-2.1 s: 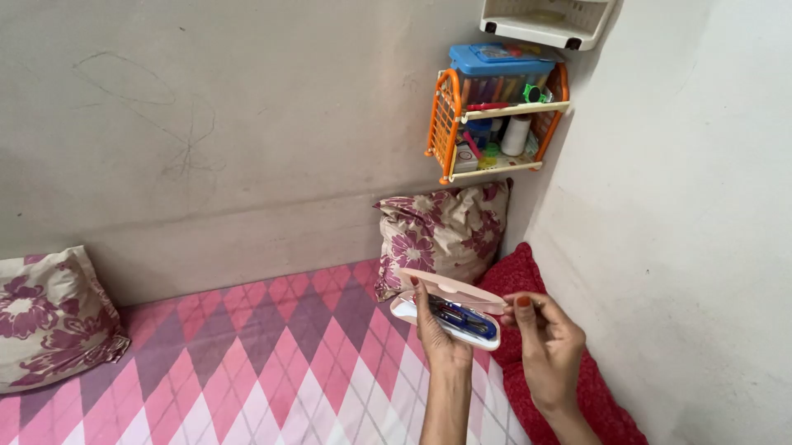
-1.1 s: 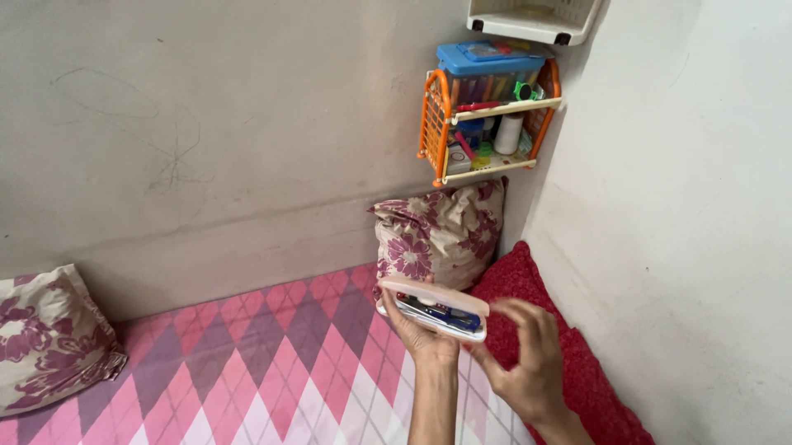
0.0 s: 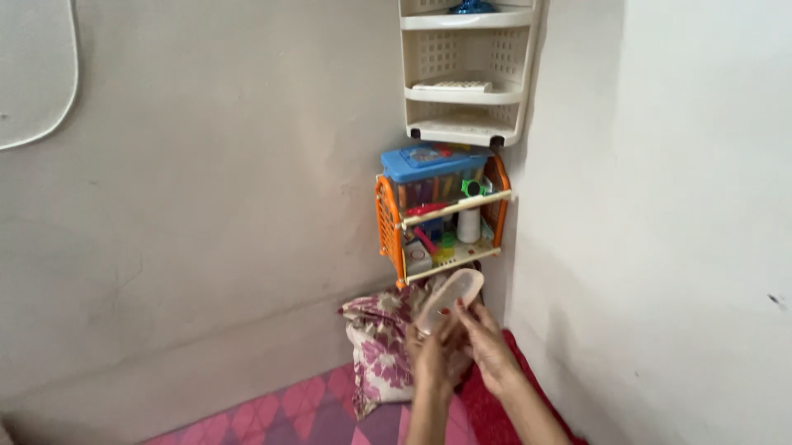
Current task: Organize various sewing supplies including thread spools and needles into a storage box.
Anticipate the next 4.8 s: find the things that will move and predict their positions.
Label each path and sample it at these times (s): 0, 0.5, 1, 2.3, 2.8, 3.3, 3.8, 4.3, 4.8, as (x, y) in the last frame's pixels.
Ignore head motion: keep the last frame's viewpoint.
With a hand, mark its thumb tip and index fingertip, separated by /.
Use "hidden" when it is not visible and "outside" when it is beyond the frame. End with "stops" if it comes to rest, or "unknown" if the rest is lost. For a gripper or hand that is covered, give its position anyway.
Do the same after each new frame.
translucent oblong plastic case: (449, 300) (427, 255) (407, 239) stops
pink stick-shaped tool: (424, 240) (426, 235) (444, 240) (463, 242) (472, 245) (456, 241) (453, 225) stops
left hand: (441, 314)/(425, 309) (427, 292)/(420, 292) (416, 268)/(404, 272) (446, 254)/(440, 255) (411, 213)/(408, 213) (409, 202)/(412, 191) (402, 199)/(392, 192) (402, 200)/(391, 198) (455, 176)/(446, 165)
right hand: (460, 305)/(465, 297) (431, 243)/(434, 233) (442, 258)/(448, 254) (464, 253)/(471, 251) (467, 261)/(476, 257) (460, 256)/(468, 254) (471, 199)/(484, 210) (450, 212)/(477, 184) (453, 212)/(478, 209)

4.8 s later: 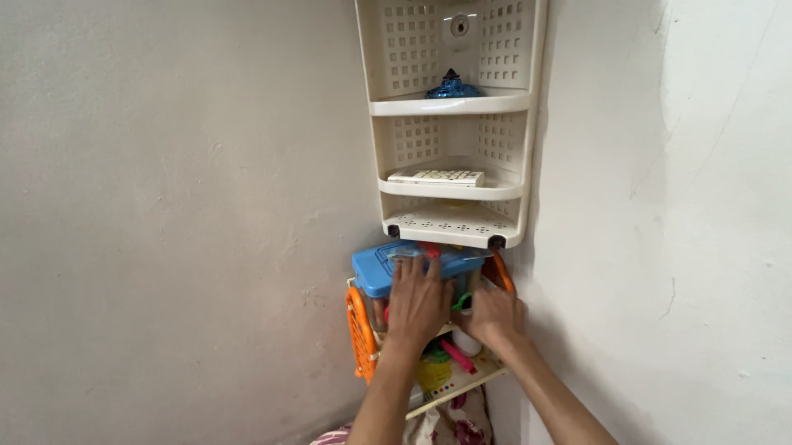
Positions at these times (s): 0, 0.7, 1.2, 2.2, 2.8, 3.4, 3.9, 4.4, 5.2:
clear packet with red, yellow and blue contents: (448, 251) (435, 219) (433, 213) (431, 222) (407, 211) (410, 210) (409, 212) (435, 220) (441, 224)
slim white thread spool: hidden (495, 294) (524, 255) hidden hidden hidden hidden (538, 314) hidden
round yellow and white needle case: hidden hidden hidden hidden hidden hidden (447, 218) (511, 274) (444, 319)
left hand: (449, 281)/(435, 266) (404, 243)/(406, 218) (403, 234)/(410, 216) (418, 226)/(424, 216) (391, 232)/(405, 213) (393, 229)/(399, 214) (394, 230)/(402, 205) (432, 225)/(429, 215) (391, 308)/(365, 252)
right hand: (448, 322)/(478, 315) (519, 289)/(507, 295) (508, 248)/(499, 244) (490, 245)/(471, 218) (434, 194)/(438, 176) (445, 211)/(448, 200) (442, 232)/(462, 224) (531, 280)/(501, 284) (432, 321)/(428, 307)

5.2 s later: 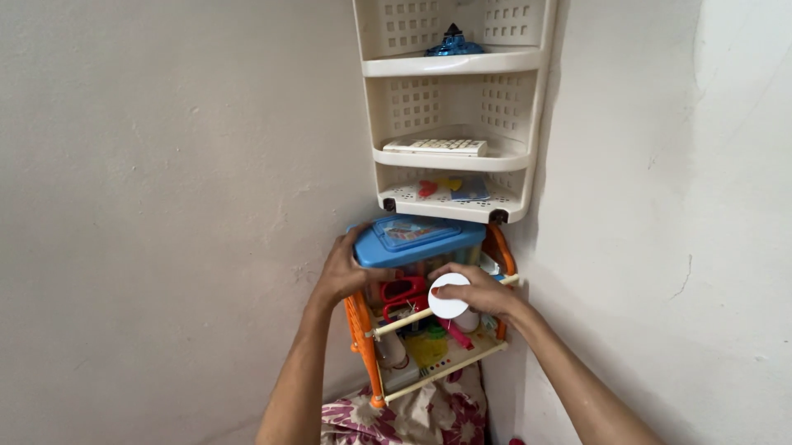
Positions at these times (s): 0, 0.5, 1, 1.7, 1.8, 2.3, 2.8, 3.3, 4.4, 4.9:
storage box with blue lid: (418, 250) (413, 248) (406, 258) outside outside outside outside outside stops
round yellow and white needle case: (449, 295) (442, 299) (463, 323) (424, 401) outside outside outside outside outside outside
left hand: (392, 283)/(365, 224) (398, 261)/(374, 224) (428, 273)/(382, 237) outside outside outside outside outside outside outside
right hand: (436, 297)/(432, 283) (431, 296)/(434, 282) (448, 321)/(445, 299) (416, 378)/(399, 390) (412, 443)/(392, 443) outside outside outside outside outside

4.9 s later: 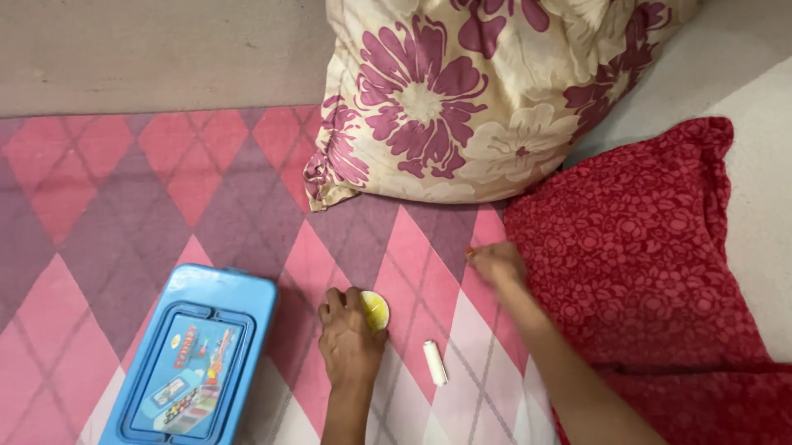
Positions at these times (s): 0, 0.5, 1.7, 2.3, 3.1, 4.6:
round yellow and white needle case: (370, 311) (359, 319) (316, 436) outside (373, 427) outside
sewing needle: hidden (460, 253) (352, 404) hidden hidden hidden
left hand: (380, 333)/(359, 298) (378, 333)/(344, 298) outside/(298, 396) outside/(303, 443) outside/(271, 427) outside/(328, 416)
right hand: (469, 257)/(472, 259) (457, 263)/(466, 259) (371, 403)/(357, 400) outside/(331, 440) (412, 406)/(352, 400) outside/(348, 431)

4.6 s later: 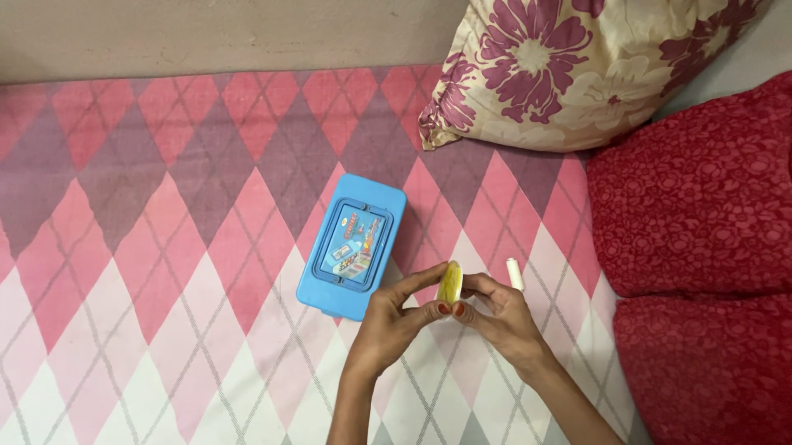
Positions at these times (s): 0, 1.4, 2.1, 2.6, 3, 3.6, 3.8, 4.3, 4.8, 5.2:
left hand: (449, 307)/(444, 265) (452, 314)/(444, 255) (446, 298)/(439, 271) (435, 264)/(423, 302) (442, 322)/(428, 247) (447, 335)/(437, 260) (447, 335)/(435, 269) (447, 337)/(437, 257) (448, 341)/(439, 257) (482, 327)/(451, 255)
right hand: (454, 305)/(450, 287) (462, 289)/(447, 305) (441, 324)/(441, 285) (441, 320)/(439, 293) (454, 300)/(441, 295) (452, 312)/(443, 305) (453, 309)/(442, 309) (456, 307)/(442, 304) (455, 312)/(441, 305) (500, 276)/(465, 276)

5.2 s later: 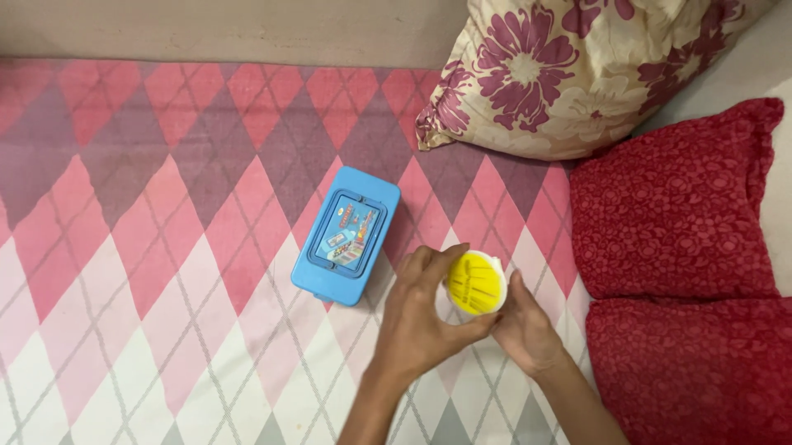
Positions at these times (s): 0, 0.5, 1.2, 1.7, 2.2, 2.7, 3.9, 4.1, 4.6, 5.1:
round yellow and white needle case: (475, 283) (478, 267) (475, 265) (473, 264) (473, 263) (480, 257) (477, 270) (478, 269) (602, 175) outside
sewing needle: hidden (525, 276) (507, 251) (509, 252) (502, 254) (498, 246) hidden hidden hidden hidden
left hand: (494, 322)/(468, 252) (498, 295)/(461, 231) (499, 296)/(458, 230) (496, 294)/(458, 230) (501, 291)/(458, 227) (505, 289)/(462, 224) (490, 312)/(470, 231) (491, 311)/(472, 229) unknown
right hand: (508, 279)/(473, 277) (536, 269)/(536, 245) (522, 261)/(522, 249) (518, 254)/(519, 248) (515, 254)/(516, 248) (513, 253)/(511, 244) (508, 255)/(467, 265) (500, 258)/(474, 278) unknown

